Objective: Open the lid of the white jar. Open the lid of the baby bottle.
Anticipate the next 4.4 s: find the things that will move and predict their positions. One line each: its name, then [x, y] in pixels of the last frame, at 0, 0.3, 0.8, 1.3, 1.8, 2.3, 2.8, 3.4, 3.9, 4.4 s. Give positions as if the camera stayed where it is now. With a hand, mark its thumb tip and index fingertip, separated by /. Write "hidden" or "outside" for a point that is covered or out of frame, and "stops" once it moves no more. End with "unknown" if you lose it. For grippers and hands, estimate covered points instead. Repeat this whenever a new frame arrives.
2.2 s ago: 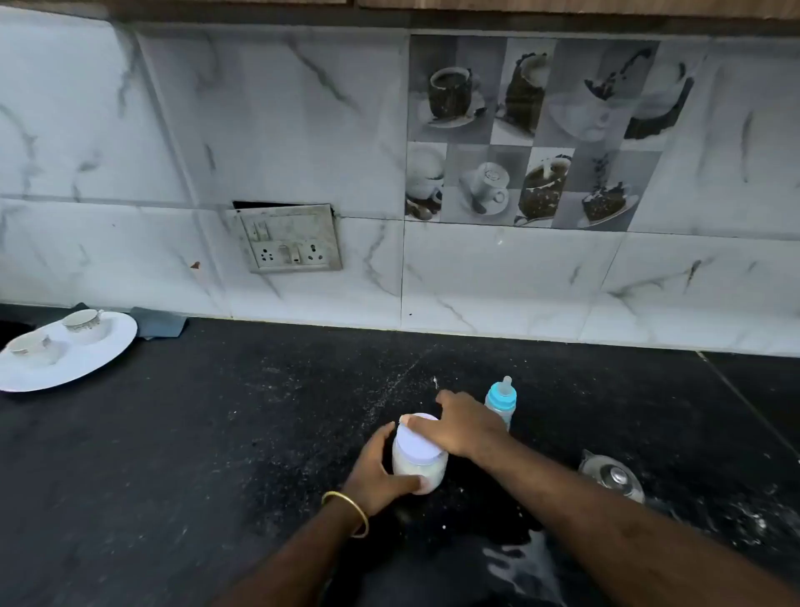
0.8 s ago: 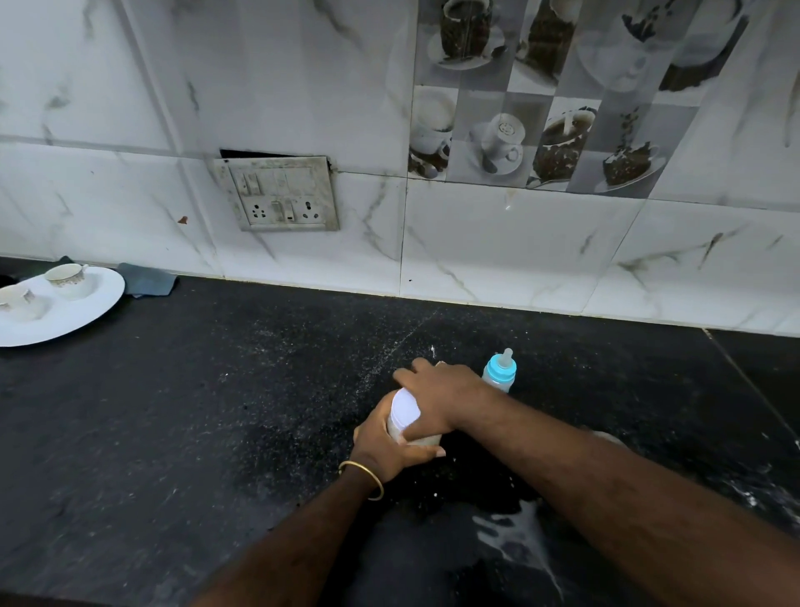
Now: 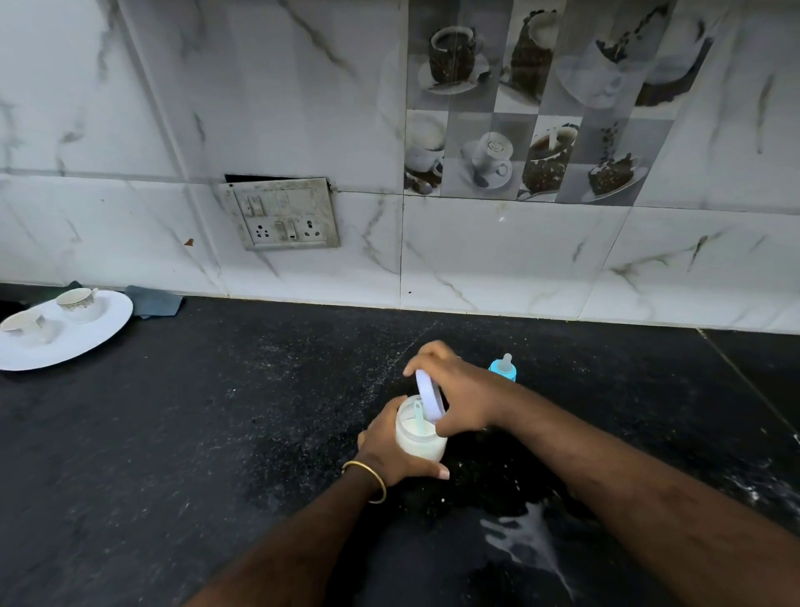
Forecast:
lavender round jar lid: [430, 394] [455, 425] [409, 497] stops
clear baby bottle: [496, 392] [496, 392] [496, 392] [496, 392] [497, 397] [501, 410] [503, 423] [502, 426] [506, 423] [500, 414]
blue bottle cap with nipple: [502, 368] [502, 368] [502, 368] [502, 368] [506, 371] [514, 383] [523, 393] [520, 402] [526, 397] [550, 385]
left hand: [451, 475]/[412, 401] [416, 497]/[379, 395] [400, 467]/[372, 413] [376, 364]/[383, 359] [489, 387]/[475, 359] [532, 429]/[483, 386] [548, 443]/[520, 409] [551, 454]/[521, 416] [551, 449]/[522, 405] [541, 442]/[509, 407]
right hand: [439, 426]/[407, 374] [445, 455]/[458, 410] [394, 539]/[419, 474] [429, 493]/[452, 453] [496, 365]/[522, 347] [498, 393]/[514, 384] [499, 409]/[533, 397] [523, 426]/[510, 402] [538, 418]/[508, 396] [555, 410]/[532, 375]

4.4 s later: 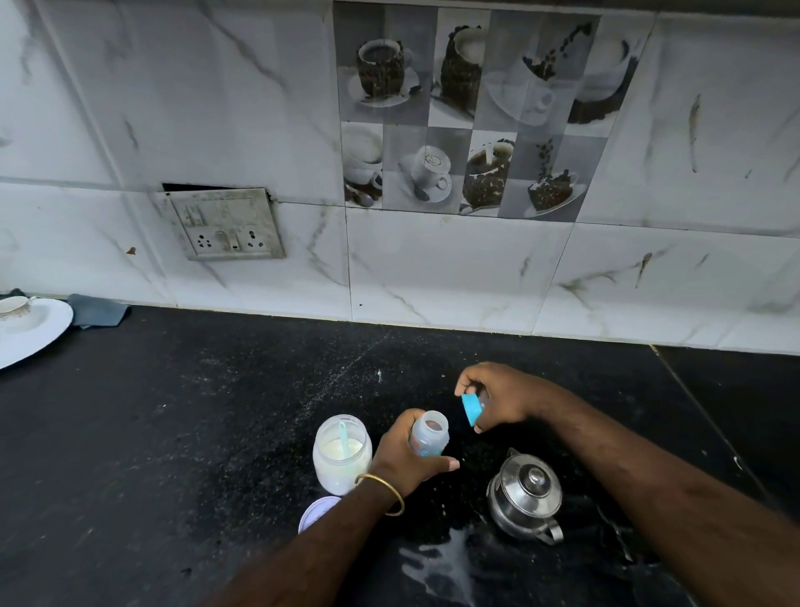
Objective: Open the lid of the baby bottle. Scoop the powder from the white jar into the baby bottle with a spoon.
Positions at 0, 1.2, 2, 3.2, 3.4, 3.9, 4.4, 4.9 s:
clear baby bottle: [429, 436] [413, 415] [298, 393] [295, 400] [295, 397] [297, 393] [301, 393] [302, 389]
blue bottle cap with nipple: [475, 407] [458, 426] stops
small light-blue scoop: [344, 436] [344, 436] hidden [343, 430] [348, 427] [360, 424] stops
left hand: [459, 467]/[434, 429] [439, 447]/[418, 405] [315, 413]/[297, 373] [312, 419]/[294, 380] [313, 416]/[296, 378] [317, 413]/[299, 375] stops
right hand: [477, 434]/[458, 396] [436, 424]/[423, 401] [326, 429]/[345, 416] [346, 427]/[347, 433] [357, 414]/[357, 425] [380, 409]/[376, 420] [383, 416]/[379, 422] [381, 417]/[379, 420]

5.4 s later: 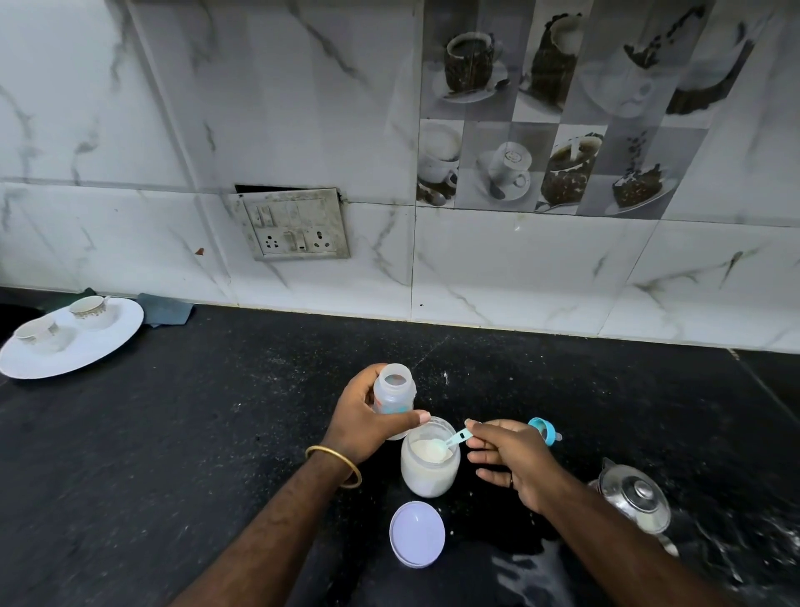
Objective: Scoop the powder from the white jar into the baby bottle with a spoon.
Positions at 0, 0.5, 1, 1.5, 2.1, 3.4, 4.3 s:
clear baby bottle: [394, 395] [399, 391] [428, 391] [439, 391] [439, 395] [438, 391] [406, 393]
small light-blue scoop: [452, 439] [455, 431] [473, 354] [468, 357] [458, 370] [465, 360] [433, 450]
left hand: [426, 418]/[409, 376] [433, 415]/[414, 371] [462, 418]/[430, 377] [472, 418]/[439, 379] [471, 421]/[440, 379] [469, 419]/[439, 379] [434, 420]/[403, 381]
right hand: [465, 420]/[465, 432] [476, 419]/[473, 425] [506, 350]/[502, 353] [500, 352]/[496, 351] [488, 384]/[481, 372] [500, 364]/[496, 362] [444, 435]/[439, 441]

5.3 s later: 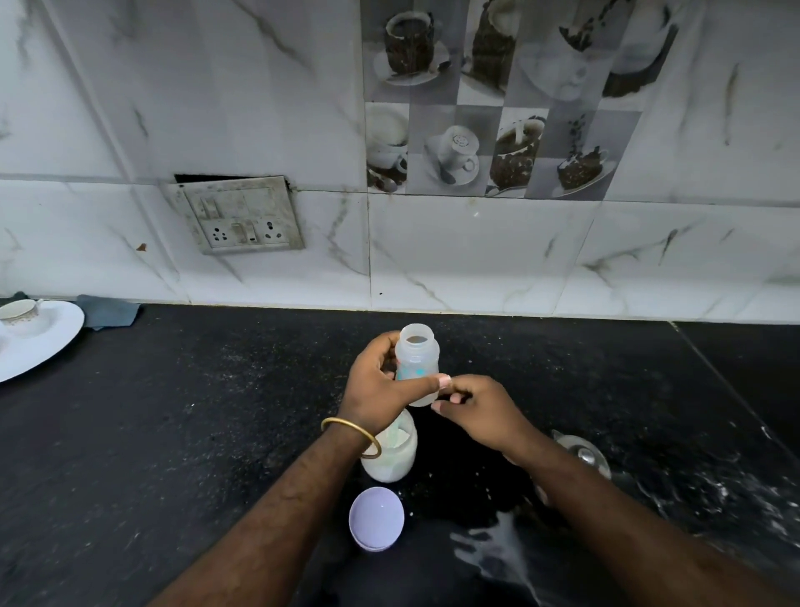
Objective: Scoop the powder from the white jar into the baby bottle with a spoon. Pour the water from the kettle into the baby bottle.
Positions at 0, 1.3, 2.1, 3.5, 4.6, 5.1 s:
clear baby bottle: [416, 362] [475, 443] [476, 443] [491, 427] stops
small steel kettle: [578, 464] [578, 464] [579, 470] [562, 414] [564, 395] [564, 394]
left hand: [442, 381]/[419, 342] [496, 463]/[470, 427] [494, 465]/[475, 429] [512, 452]/[498, 408] [520, 452]/[501, 408] [521, 454]/[499, 411]
right hand: [435, 406]/[433, 406] [609, 500]/[606, 507] [598, 484]/[590, 512] [561, 385]/[613, 404] [546, 369]/[605, 375] [543, 368]/[599, 373]

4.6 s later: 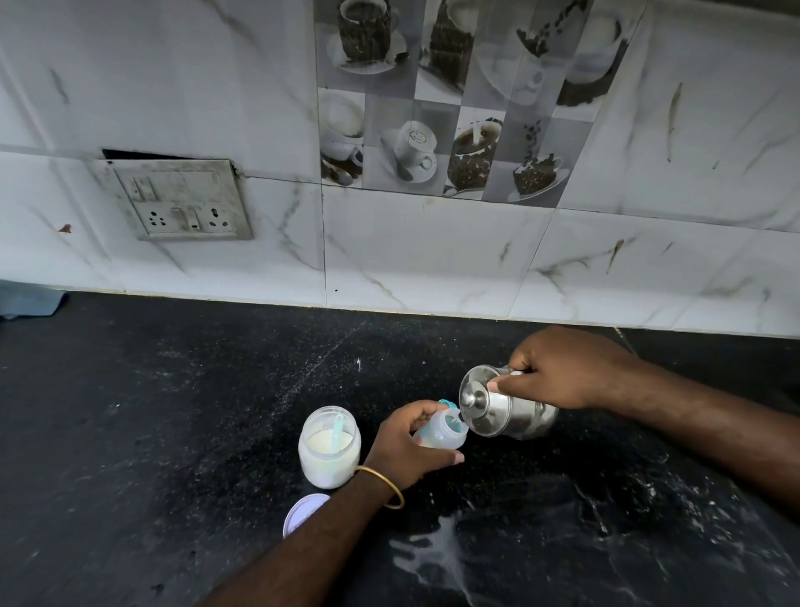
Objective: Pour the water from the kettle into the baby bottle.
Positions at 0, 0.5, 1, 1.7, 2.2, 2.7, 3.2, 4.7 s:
right hand: [491, 377]/[547, 385] [488, 376]/[541, 382] [486, 378]/[538, 382] [482, 377]/[530, 379] [481, 374]/[527, 377] [477, 373]/[519, 374] [475, 372]/[519, 373] [474, 376]/[498, 374]

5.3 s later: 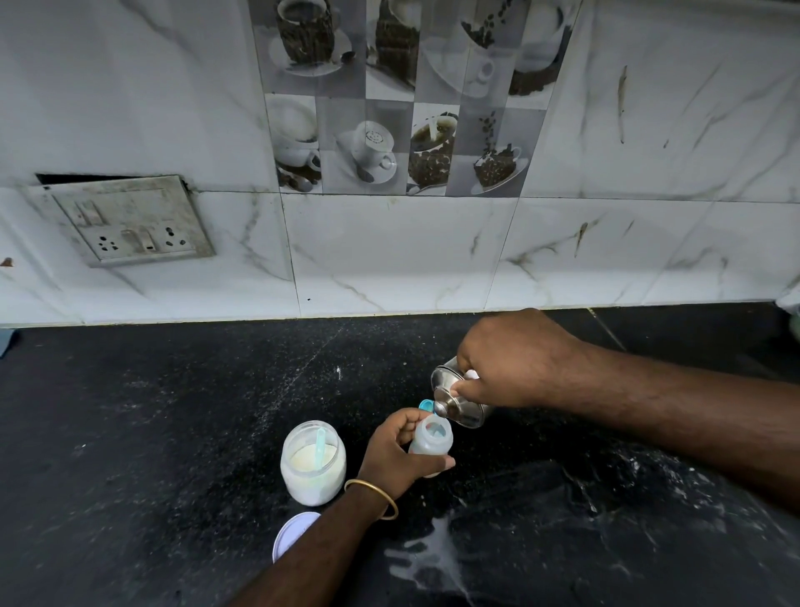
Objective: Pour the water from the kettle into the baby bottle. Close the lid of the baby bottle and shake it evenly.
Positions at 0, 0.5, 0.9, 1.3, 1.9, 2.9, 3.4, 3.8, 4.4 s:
clear baby bottle: [431, 442] [428, 443] [428, 443] [425, 443] [422, 446] [412, 436] [422, 435] [426, 445] [419, 450]
blue bottle cap with nipple: [428, 405] [428, 405] [428, 405] [428, 405] [428, 405] [431, 411] [445, 386] [436, 418] [427, 426]
small steel kettle: [471, 389] [484, 406] [479, 425] [503, 448] [510, 468] stops
left hand: [450, 468]/[432, 427] [448, 467]/[429, 424] [447, 470]/[428, 428] [448, 467]/[426, 427] [444, 470]/[423, 429] [435, 457]/[410, 422] [445, 458]/[422, 419] [450, 463]/[428, 421] [443, 464]/[420, 420]
right hand: [448, 376]/[475, 373] [467, 385]/[514, 394] [494, 390]/[522, 425] [536, 437]/[546, 478] [543, 464]/[546, 504] [444, 428]/[421, 399] [458, 407]/[425, 375] [458, 427]/[417, 418] [447, 435]/[409, 423]

